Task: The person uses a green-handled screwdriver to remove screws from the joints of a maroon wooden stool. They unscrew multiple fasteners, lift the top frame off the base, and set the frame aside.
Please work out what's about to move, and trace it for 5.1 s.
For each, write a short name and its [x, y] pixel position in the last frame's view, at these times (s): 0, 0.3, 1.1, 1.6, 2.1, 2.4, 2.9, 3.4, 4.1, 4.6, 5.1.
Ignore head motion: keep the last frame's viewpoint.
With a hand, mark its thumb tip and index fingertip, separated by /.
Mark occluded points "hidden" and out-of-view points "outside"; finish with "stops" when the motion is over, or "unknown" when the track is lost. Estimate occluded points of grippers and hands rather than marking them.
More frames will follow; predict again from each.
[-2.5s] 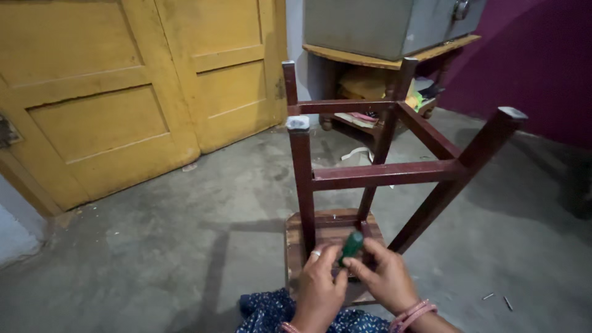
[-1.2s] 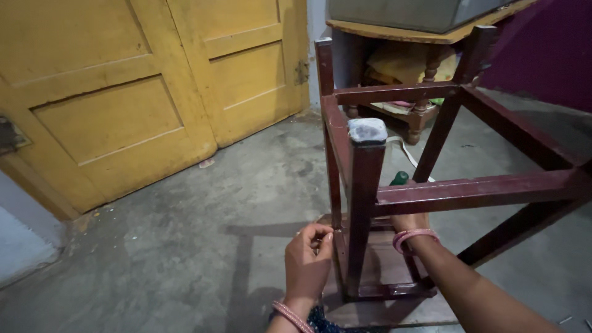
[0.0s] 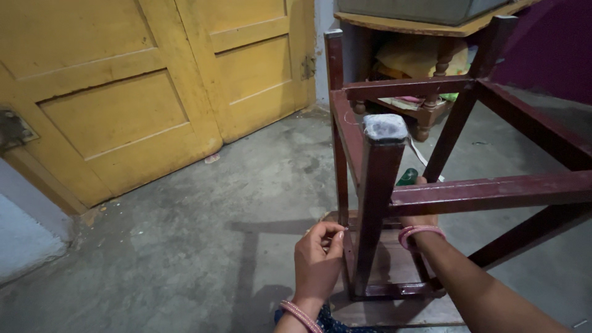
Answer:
green-handled screwdriver: [408, 179] [407, 178] [405, 178] hidden hidden hidden hidden hidden [419, 243] [407, 235] [403, 229]
maroon stool frame: [444, 194] [444, 194] [444, 194] [444, 194] [444, 194] [444, 194] [444, 194] [444, 194] [444, 194] [454, 183] [459, 186]
left hand: [341, 233]/[342, 231] [341, 232]/[344, 231] [340, 231]/[342, 230] [342, 230]/[342, 229] [338, 230]/[338, 228] [339, 231]/[340, 229] [339, 231]/[340, 229] [339, 231]/[340, 231] [340, 231]/[338, 227] [346, 242]/[344, 238] [364, 273]/[358, 251]
right hand: [400, 192]/[404, 192] [400, 190]/[403, 191] [401, 189]/[403, 191] [412, 168]/[402, 173] [402, 163]/[390, 173] [398, 156]/[389, 167] [389, 181]/[386, 193] [392, 185]/[392, 190] [399, 207]/[398, 203] [372, 254]/[375, 219] [361, 240]/[380, 218]

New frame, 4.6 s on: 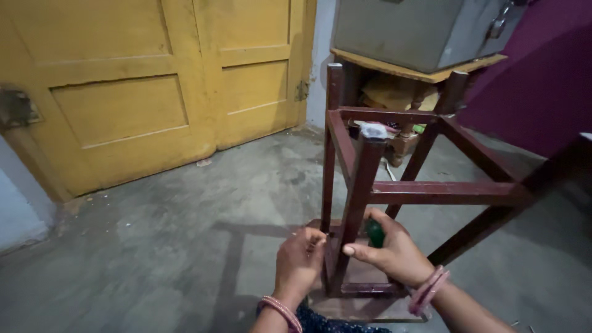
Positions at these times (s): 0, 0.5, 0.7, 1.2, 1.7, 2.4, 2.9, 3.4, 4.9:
green-handled screwdriver: [375, 234] [372, 229] [392, 236] [421, 240] [391, 237] outside outside [426, 295] [395, 295]
maroon stool frame: [412, 192] [416, 196] [426, 199] [429, 198] [426, 198] [406, 196] [408, 193] [400, 176] [396, 152]
brown wooden stool seat board: [364, 272] [364, 272] [364, 272] [364, 272] [364, 272] [359, 270] [361, 271] [360, 258] [361, 251]
left hand: [325, 241]/[323, 239] [337, 268]/[334, 249] [353, 275]/[350, 254] [369, 271]/[368, 259] [346, 272]/[352, 259] [327, 283]/[330, 265] [329, 278]/[331, 265] [322, 278]/[325, 264] [328, 217]/[321, 207]
right hand: [346, 248]/[350, 221] [338, 236]/[355, 220] [360, 245]/[373, 219] [386, 247]/[399, 241] [359, 247]/[373, 214] [416, 303]/[417, 316] [399, 305]/[397, 309] [414, 286]/[413, 292] [378, 299]/[393, 283]

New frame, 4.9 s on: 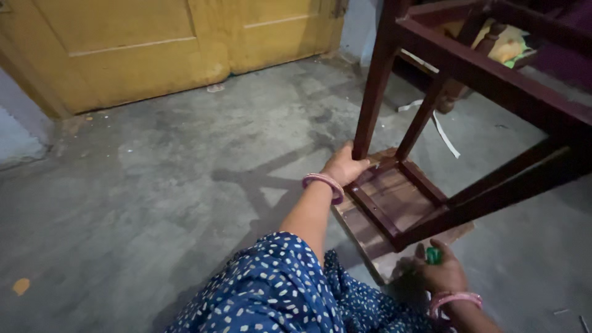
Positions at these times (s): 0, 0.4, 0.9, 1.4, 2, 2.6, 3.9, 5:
green-handled screwdriver: [433, 257] [442, 251] [414, 271] [454, 262] [468, 257] [454, 251] [471, 296] [453, 251]
maroon stool frame: [476, 83] [460, 89] [475, 100] [485, 93] [494, 106] [482, 117] [452, 115] [492, 124]
brown wooden stool seat board: [400, 205] [388, 208] [390, 213] [395, 209] [400, 209] [396, 217] [384, 222] [381, 221]
left hand: [368, 162]/[359, 150] [353, 173]/[345, 160] [351, 187]/[343, 173] [375, 210]/[365, 198] [389, 224]/[380, 208] [395, 237]/[393, 228] [349, 207]/[342, 191] [346, 213]/[338, 190]
right hand: [412, 259]/[431, 243] [423, 255]/[438, 237] [394, 297]/[420, 242] [439, 263]/[461, 239] [448, 259]/[489, 243] [434, 255]/[462, 237] [441, 242]/[444, 238] [429, 260]/[428, 249]

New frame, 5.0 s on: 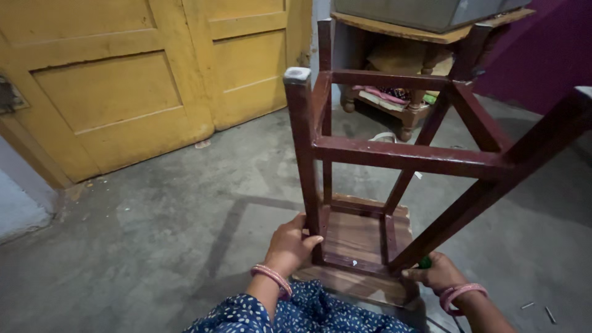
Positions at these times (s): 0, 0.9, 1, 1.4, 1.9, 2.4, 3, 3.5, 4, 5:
green-handled screwdriver: [425, 264] [442, 254] [440, 249] [404, 239] [383, 227] [375, 223] [371, 229] [370, 230] [373, 230] [362, 229]
left hand: [319, 238]/[312, 219] [334, 246]/[328, 244] [342, 247]/[339, 242] [385, 277]/[381, 260] [368, 242]/[364, 241] [361, 246]/[364, 241] [363, 249]/[366, 244] [360, 250]/[364, 246] [361, 250]/[363, 246] [363, 245]/[363, 244]
right hand: [405, 275]/[404, 264] [414, 249]/[433, 268] [412, 241]/[427, 262] [398, 212]/[387, 232] [366, 234]/[371, 219] [369, 233]/[375, 193] [362, 237]/[367, 209] [362, 240]/[367, 212] [365, 238]/[369, 212] [359, 245]/[368, 212]

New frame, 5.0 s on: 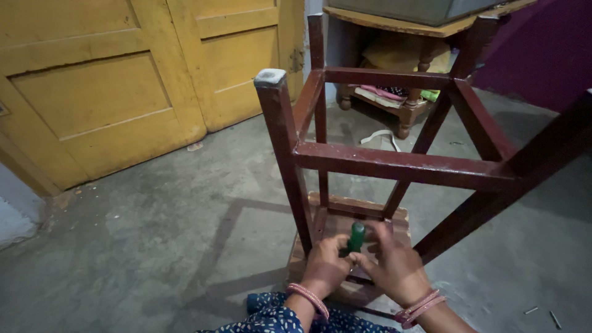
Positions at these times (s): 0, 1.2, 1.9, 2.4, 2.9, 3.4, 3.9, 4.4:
left hand: [358, 255]/[358, 253] [367, 248]/[363, 232] [364, 249]/[363, 229] [366, 249]/[356, 234] [367, 249]/[366, 232] [368, 249]/[367, 226] [366, 253]/[364, 228] [364, 252]/[359, 231]
right hand: [353, 256]/[363, 221] [361, 243]/[360, 227] [366, 241]/[357, 227] [358, 242]/[369, 225] [365, 243]/[362, 229] [366, 239]/[359, 225] [365, 241]/[360, 226] [362, 245]/[359, 227]

